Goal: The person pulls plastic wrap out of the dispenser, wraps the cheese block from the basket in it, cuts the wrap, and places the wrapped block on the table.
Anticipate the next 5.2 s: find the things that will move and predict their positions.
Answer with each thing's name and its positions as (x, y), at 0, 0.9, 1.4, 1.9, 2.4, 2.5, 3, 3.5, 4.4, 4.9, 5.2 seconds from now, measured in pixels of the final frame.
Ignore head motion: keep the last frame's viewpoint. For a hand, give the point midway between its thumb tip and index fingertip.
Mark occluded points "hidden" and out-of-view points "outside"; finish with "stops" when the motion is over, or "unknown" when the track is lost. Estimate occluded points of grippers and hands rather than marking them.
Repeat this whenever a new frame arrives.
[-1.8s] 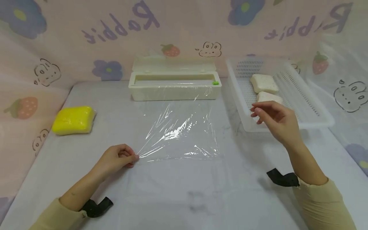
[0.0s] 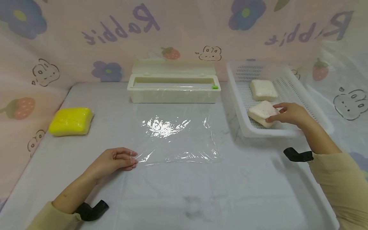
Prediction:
white speckled cheese block: (263, 114) (255, 95) (225, 103) (197, 119) (180, 131) (177, 134) (174, 136) stops
right hand: (274, 113) (266, 96) (236, 103) (206, 120) (187, 130) (185, 132) (180, 135) (184, 139) (208, 160) (208, 151) (207, 147)

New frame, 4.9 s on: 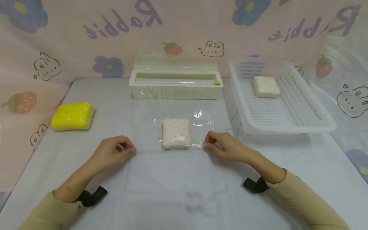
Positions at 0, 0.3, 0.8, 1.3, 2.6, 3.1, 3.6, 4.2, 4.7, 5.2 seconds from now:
white speckled cheese block: (176, 134) (176, 134) (176, 134) (176, 134) (177, 126) (177, 116) (177, 109) (175, 105) (175, 103) (176, 102)
clear plastic wrap sheet: (174, 128) (174, 127) (174, 127) (175, 127) (176, 120) (177, 113) (177, 108) (175, 105) (175, 102) (176, 101)
left hand: (135, 152) (135, 148) (134, 146) (147, 141) (167, 129) (167, 114) (165, 106) (162, 100) (165, 100) (158, 103)
right hand: (209, 147) (208, 144) (207, 144) (195, 139) (189, 125) (191, 112) (190, 104) (192, 102) (189, 99) (196, 99)

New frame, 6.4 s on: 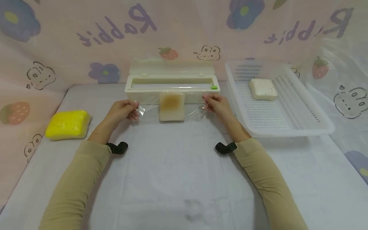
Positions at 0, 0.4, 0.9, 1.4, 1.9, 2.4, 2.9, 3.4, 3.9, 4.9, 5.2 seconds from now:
green cutter slider: (214, 88) (214, 88) (214, 88) (214, 88) (214, 88) (214, 88) (215, 88) (214, 88) (213, 88) (178, 89) (167, 88)
left hand: (139, 106) (136, 103) (133, 90) (162, 83) (188, 82) (208, 84) (216, 85) (216, 87) (214, 87) (177, 88) (167, 88)
right hand: (206, 96) (213, 95) (217, 89) (213, 89) (213, 88) (213, 88) (215, 89) stops

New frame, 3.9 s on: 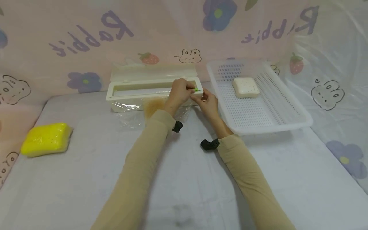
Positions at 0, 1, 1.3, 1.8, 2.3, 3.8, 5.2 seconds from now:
green cutter slider: (195, 90) (160, 93) (149, 93) (129, 94) (116, 96) (107, 95) (107, 95)
left hand: (196, 89) (159, 92) (149, 92) (127, 93) (115, 94) (115, 104) (147, 123)
right hand: (196, 91) (197, 92) (197, 93) (197, 92) (197, 92) (191, 86) (164, 104)

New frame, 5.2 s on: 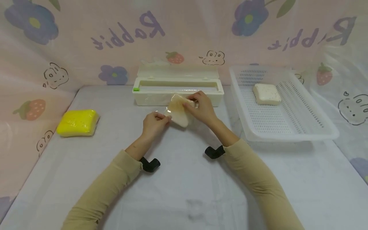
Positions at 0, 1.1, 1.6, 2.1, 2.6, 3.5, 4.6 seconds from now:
white speckled cheese block: (180, 111) (179, 131) stops
clear plastic wrap sheet: (179, 112) (181, 138) (180, 138) (180, 139) (180, 139) (180, 141) (180, 142)
left hand: (169, 119) (167, 123) (165, 121) (172, 116) (175, 117) (173, 122) (168, 132)
right hand: (187, 102) (193, 132) (193, 124) (185, 117) (186, 115) (188, 119) (193, 134)

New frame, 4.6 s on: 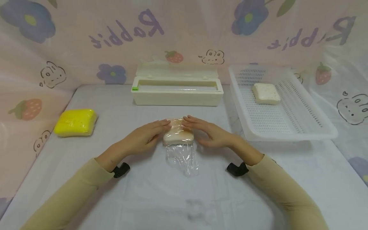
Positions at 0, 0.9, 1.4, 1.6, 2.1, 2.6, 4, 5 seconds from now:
white speckled cheese block: (178, 132) (178, 132) (178, 132) (178, 131) (178, 132) (178, 132) (178, 124) (161, 121)
clear plastic wrap sheet: (179, 142) (178, 132) (178, 132) (178, 131) (178, 132) (178, 132) (178, 124) (161, 121)
left hand: (167, 132) (173, 136) (172, 131) (172, 132) (175, 138) (176, 139) (169, 125) (148, 115)
right hand: (192, 133) (188, 135) (189, 128) (190, 129) (190, 132) (191, 131) (191, 112) (175, 121)

